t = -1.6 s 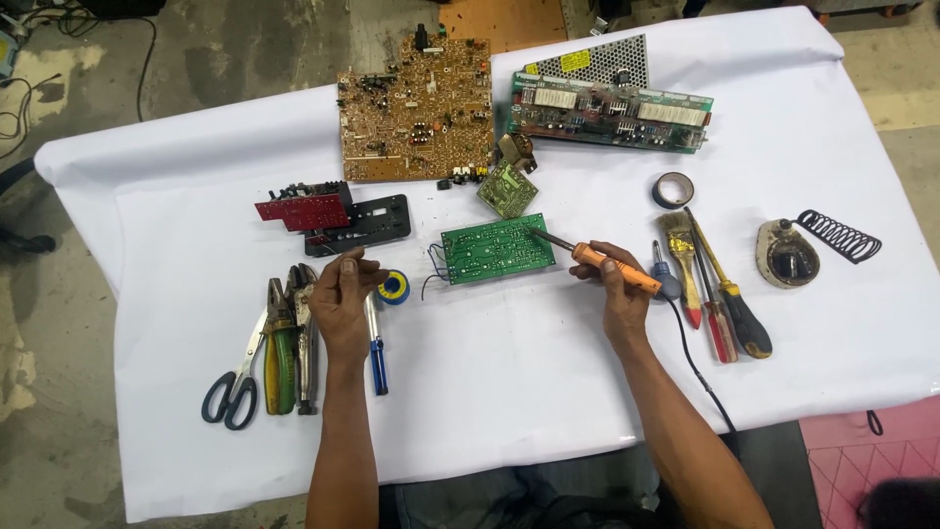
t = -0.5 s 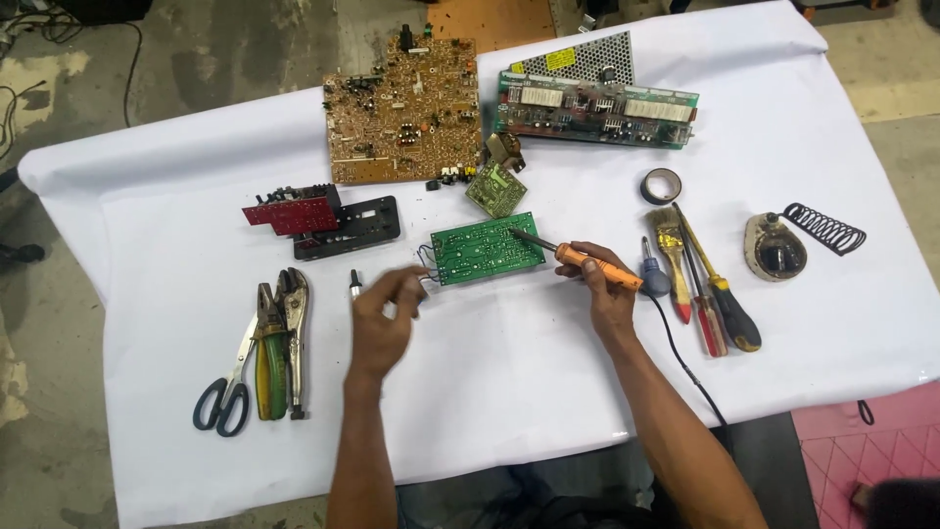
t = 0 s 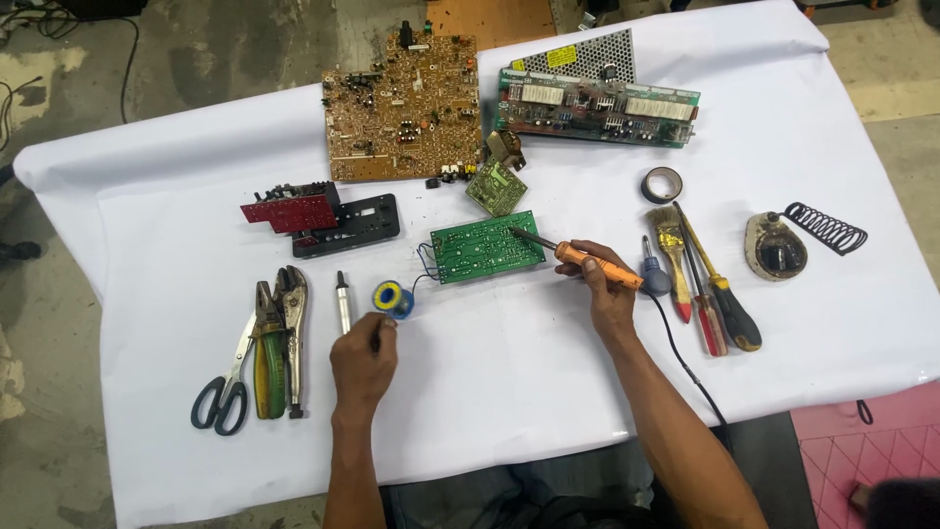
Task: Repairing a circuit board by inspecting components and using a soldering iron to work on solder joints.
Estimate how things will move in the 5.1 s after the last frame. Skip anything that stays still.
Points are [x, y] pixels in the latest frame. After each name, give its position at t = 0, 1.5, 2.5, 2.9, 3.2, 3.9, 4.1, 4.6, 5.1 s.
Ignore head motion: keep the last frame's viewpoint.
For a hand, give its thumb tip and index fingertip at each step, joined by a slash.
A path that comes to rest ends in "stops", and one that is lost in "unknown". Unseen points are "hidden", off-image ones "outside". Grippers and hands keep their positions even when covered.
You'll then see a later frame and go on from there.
orange-handled soldering iron: [580, 260] [499, 261] [515, 251] [507, 256] [511, 252] [513, 255] [515, 253] [549, 224] [505, 247]
blue and yellow solder wire spool: [391, 298] [409, 258] stops
left hand: [383, 324]/[392, 329] [470, 280]/[472, 271] [473, 282]/[460, 288] [457, 261]/[464, 259] [460, 260]/[468, 264] [458, 259]/[462, 251] [454, 257]/[457, 249] [453, 246]/[452, 235] [466, 248]/[463, 240]
right hand: [586, 258]/[570, 241] [482, 272]/[478, 263] [488, 265]/[497, 250] [482, 271]/[490, 261] [490, 262]/[505, 250] [494, 264]/[506, 251] [491, 263]/[502, 247] [527, 231]/[531, 210] [488, 249]/[484, 243]

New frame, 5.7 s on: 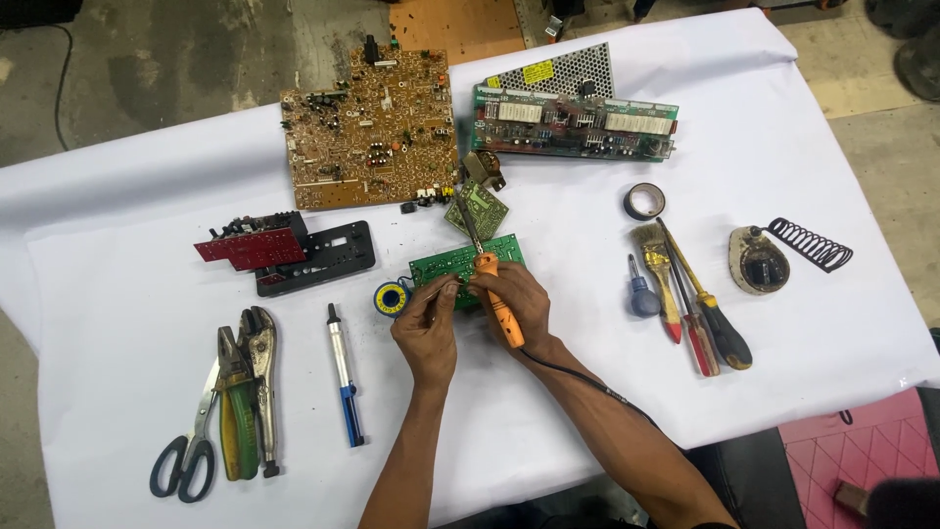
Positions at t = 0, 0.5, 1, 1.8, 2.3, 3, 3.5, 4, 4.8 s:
orange-handled soldering iron: [492, 282] [495, 277] [547, 257] [545, 272] [545, 271] [550, 285] stops
right hand: [472, 281]/[470, 277] [474, 276]/[472, 274] [537, 259]/[533, 237] [545, 279]/[534, 258] [544, 275]/[533, 256] [550, 290]/[538, 271] stops

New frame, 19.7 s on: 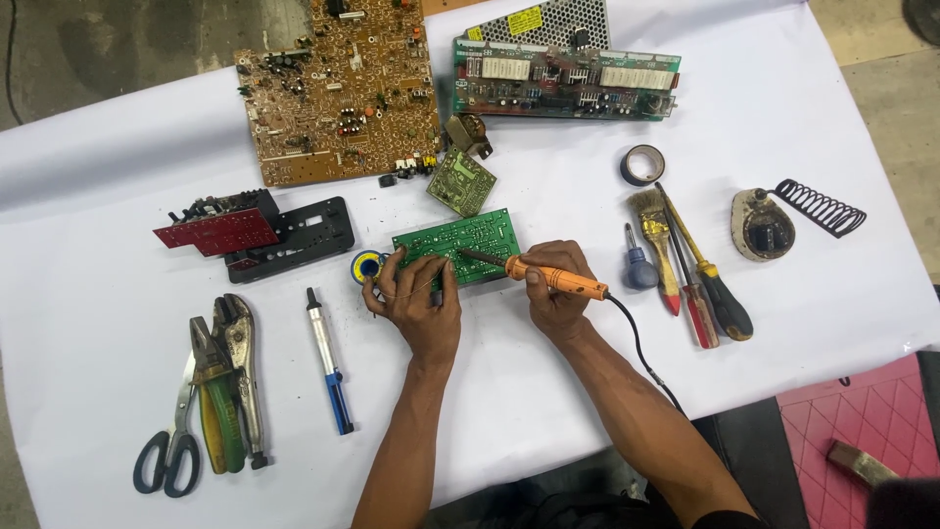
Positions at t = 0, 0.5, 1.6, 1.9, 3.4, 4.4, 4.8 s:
orange-handled soldering iron: [535, 272] [544, 247] [489, 265] [495, 267] [489, 268] [521, 259] [534, 261]
left hand: [447, 260]/[446, 263] [456, 275]/[454, 273] [449, 279]/[454, 280] [450, 278]/[453, 281] [455, 278]/[455, 280] [444, 269]/[444, 267] [446, 269]/[444, 267]
right hand: [529, 266]/[524, 260] [509, 260]/[518, 248] [467, 277]/[473, 269] [466, 280]/[472, 270] [467, 279]/[471, 277] [504, 272]/[502, 244] [529, 273]/[519, 243]

